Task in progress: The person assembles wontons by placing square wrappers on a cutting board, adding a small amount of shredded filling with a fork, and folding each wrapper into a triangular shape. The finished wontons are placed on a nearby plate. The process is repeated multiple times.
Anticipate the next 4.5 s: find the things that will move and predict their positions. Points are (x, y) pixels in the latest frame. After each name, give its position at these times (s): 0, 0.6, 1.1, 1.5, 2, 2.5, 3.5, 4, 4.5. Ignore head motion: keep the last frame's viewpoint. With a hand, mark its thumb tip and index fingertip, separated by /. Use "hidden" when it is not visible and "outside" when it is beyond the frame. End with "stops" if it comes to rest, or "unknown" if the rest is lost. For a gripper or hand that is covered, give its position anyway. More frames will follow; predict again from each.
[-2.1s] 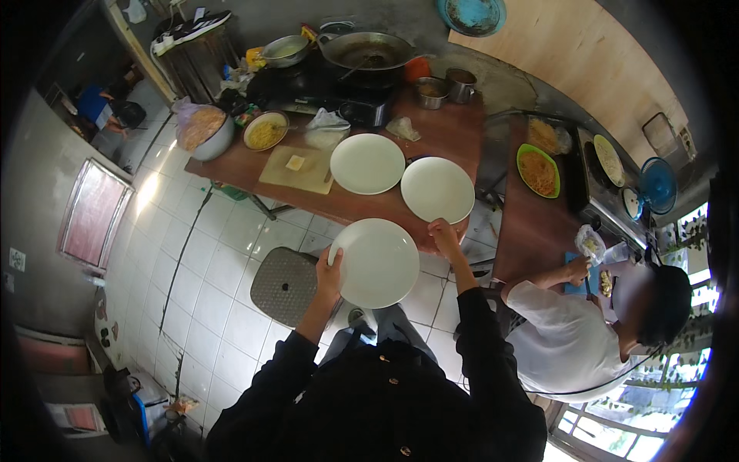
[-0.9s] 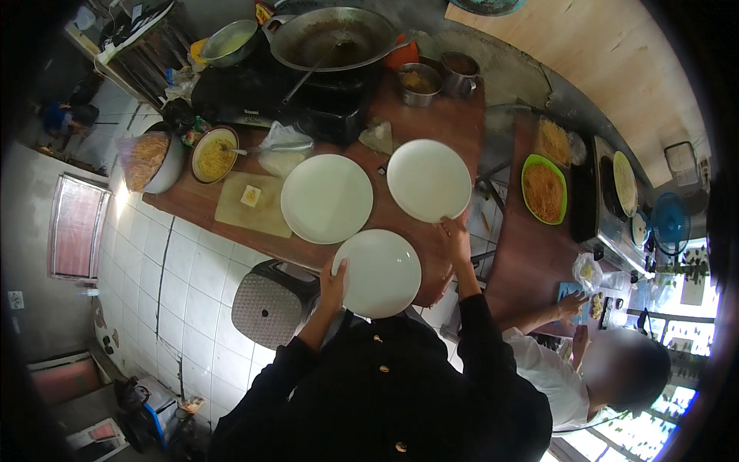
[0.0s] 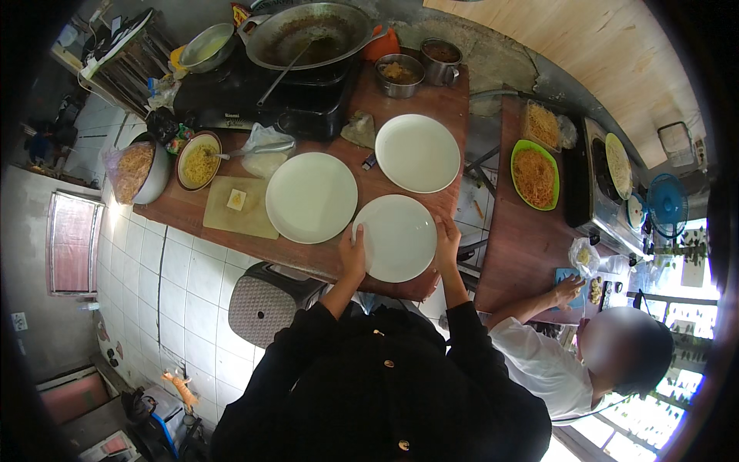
left hand: (360, 225)/(357, 221) (369, 223)/(364, 218) (297, 251)/(304, 250) (248, 263)/(256, 264) (224, 207)/(219, 195) (238, 194)/(236, 188) (242, 179)/(243, 179) (252, 179)/(254, 177) (248, 192)/(254, 189)
right hand: (438, 220)/(436, 212) (446, 218)/(443, 213) (439, 226)/(442, 214) (331, 242)/(332, 229) (341, 239)/(343, 221) (256, 201)/(254, 191) (272, 212)/(269, 201) (279, 204)/(280, 196) (266, 202)/(267, 207)

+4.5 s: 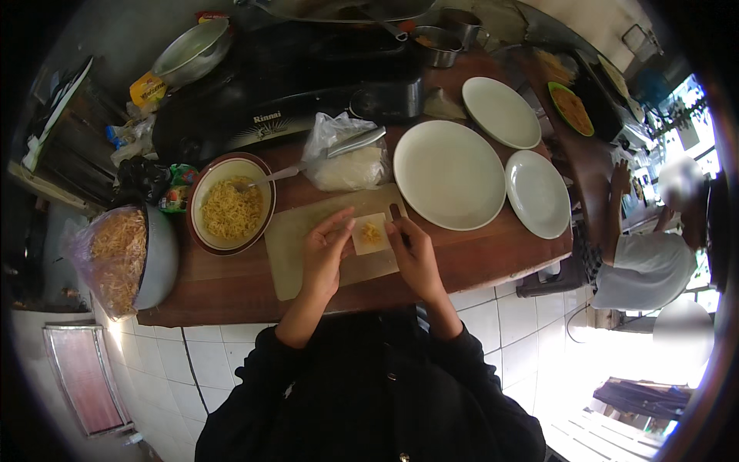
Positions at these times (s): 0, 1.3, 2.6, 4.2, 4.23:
wonton wrapper with filling: (371, 233) (353, 232) (358, 225) (376, 254) (375, 250)
left hand: (351, 223)/(354, 217) (335, 218)/(347, 219) (338, 208)/(355, 209) (355, 255)/(375, 229) (354, 254)/(374, 228)
right hand: (389, 227)/(389, 235) (363, 280)/(370, 224) (521, 218)/(541, 202) (374, 271)/(365, 223) (374, 270)/(365, 221)

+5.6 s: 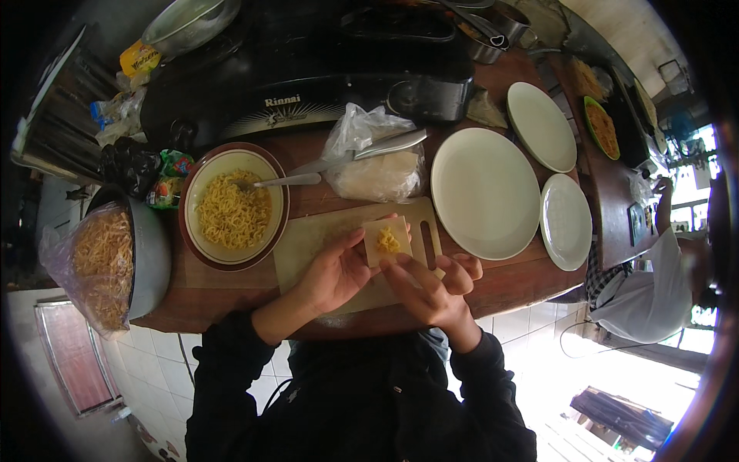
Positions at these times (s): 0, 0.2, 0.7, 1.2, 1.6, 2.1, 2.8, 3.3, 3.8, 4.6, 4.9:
wonton wrapper with filling: (387, 240) (384, 241) (386, 240) (375, 246) (372, 249) (366, 257) (363, 268) (374, 270) (363, 271) (370, 254) (372, 252)
left hand: (359, 229)/(391, 219) (355, 228)/(380, 221) (353, 243)/(379, 223) (371, 262)/(380, 227) (366, 264)/(377, 233) (358, 267)/(378, 252) (350, 278)/(360, 262) (345, 278)/(355, 261) (355, 283)/(360, 265) (359, 259)/(363, 245) (362, 257)/(367, 247)
right hand: (400, 275)/(391, 273) (399, 276)/(391, 274) (392, 261)/(402, 256) (387, 248)/(402, 242) (387, 248)/(399, 240) (378, 262)/(390, 250) (373, 282)/(383, 269) (374, 283)/(383, 268) (376, 286)/(383, 275) (377, 270)/(383, 256) (378, 266)/(381, 256)

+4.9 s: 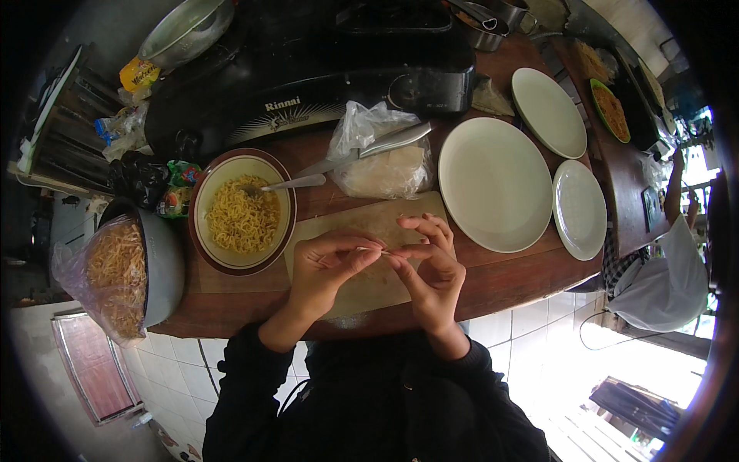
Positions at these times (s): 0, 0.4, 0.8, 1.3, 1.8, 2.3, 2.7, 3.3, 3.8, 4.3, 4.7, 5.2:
wonton wrapper with filling: (381, 251) (388, 245) (390, 249) (397, 251) (389, 253) (389, 254) (389, 255) (389, 259) (385, 253) stops
left hand: (371, 256)/(375, 245) (371, 255)/(372, 237) (373, 260)/(375, 244) (378, 260)/(380, 247) (378, 263)/(381, 248) (377, 263)/(380, 251) (377, 265)/(381, 253) (382, 269)/(386, 252) (377, 261)/(385, 251) (369, 260)/(375, 246) (364, 262)/(367, 247) (356, 258)/(359, 240)
right hand: (387, 264)/(390, 254) (402, 253)/(402, 246) (399, 253)/(400, 240) (393, 256)/(391, 250) (397, 253)/(397, 253) (395, 255)/(395, 255) (396, 257)/(396, 257) (392, 264)/(391, 256) (387, 262)/(387, 252) (379, 262)/(380, 248) (385, 269)/(389, 249) (378, 268)/(382, 247)

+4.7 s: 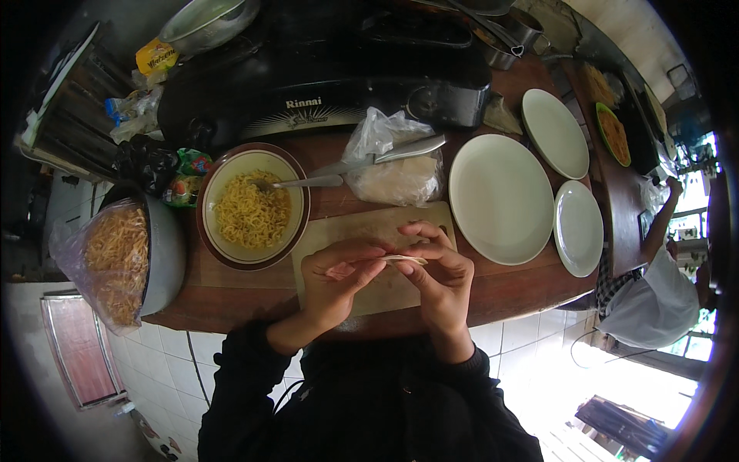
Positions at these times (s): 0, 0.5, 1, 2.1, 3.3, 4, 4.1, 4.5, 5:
wonton wrapper with filling: (401, 259) (395, 257) (403, 269) (395, 268) (393, 242) (386, 240) (385, 241) (395, 234) (390, 236)
left hand: (376, 265)/(380, 250) (368, 260)/(372, 243) (387, 273)/(390, 258) (387, 272)/(390, 264) (379, 250)/(380, 237) (374, 244)/(376, 234) stops
right hand: (396, 273)/(401, 253) (390, 271)/(394, 251) (398, 278)/(401, 262) (400, 278)/(401, 267) (392, 263)/(395, 246) (386, 261)/(388, 246) (385, 262)/(388, 246) (394, 257)/(397, 241) (390, 257)/(393, 242)

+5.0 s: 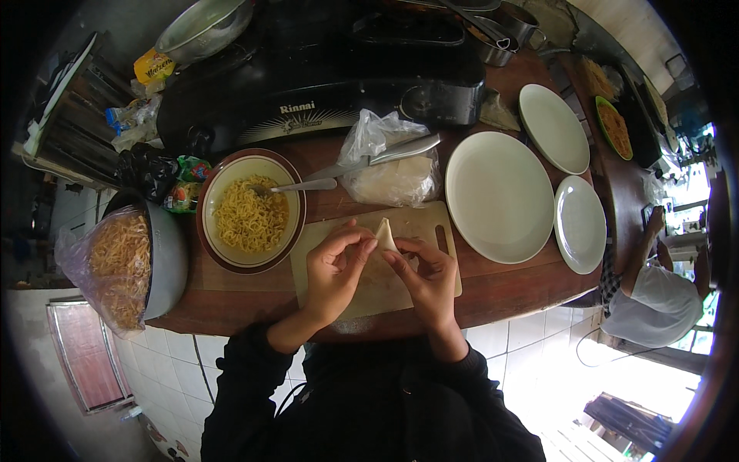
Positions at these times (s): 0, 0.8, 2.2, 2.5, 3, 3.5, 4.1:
wonton wrapper with filling: (386, 237) (388, 234) (384, 249) (385, 244) (376, 263) (356, 264) (356, 249)
left hand: (374, 244)/(374, 238) (370, 242)/(371, 235) (356, 239)/(359, 229) (362, 240)/(364, 229) (357, 270)/(357, 258) (337, 283)/(329, 275) (337, 273)/(330, 254)
right hand: (386, 258)/(390, 243) (391, 257)/(394, 242) (381, 269)/(389, 260) (381, 261)/(386, 252) (394, 274)/(395, 266) (377, 271)/(372, 260) (381, 258)/(374, 247)

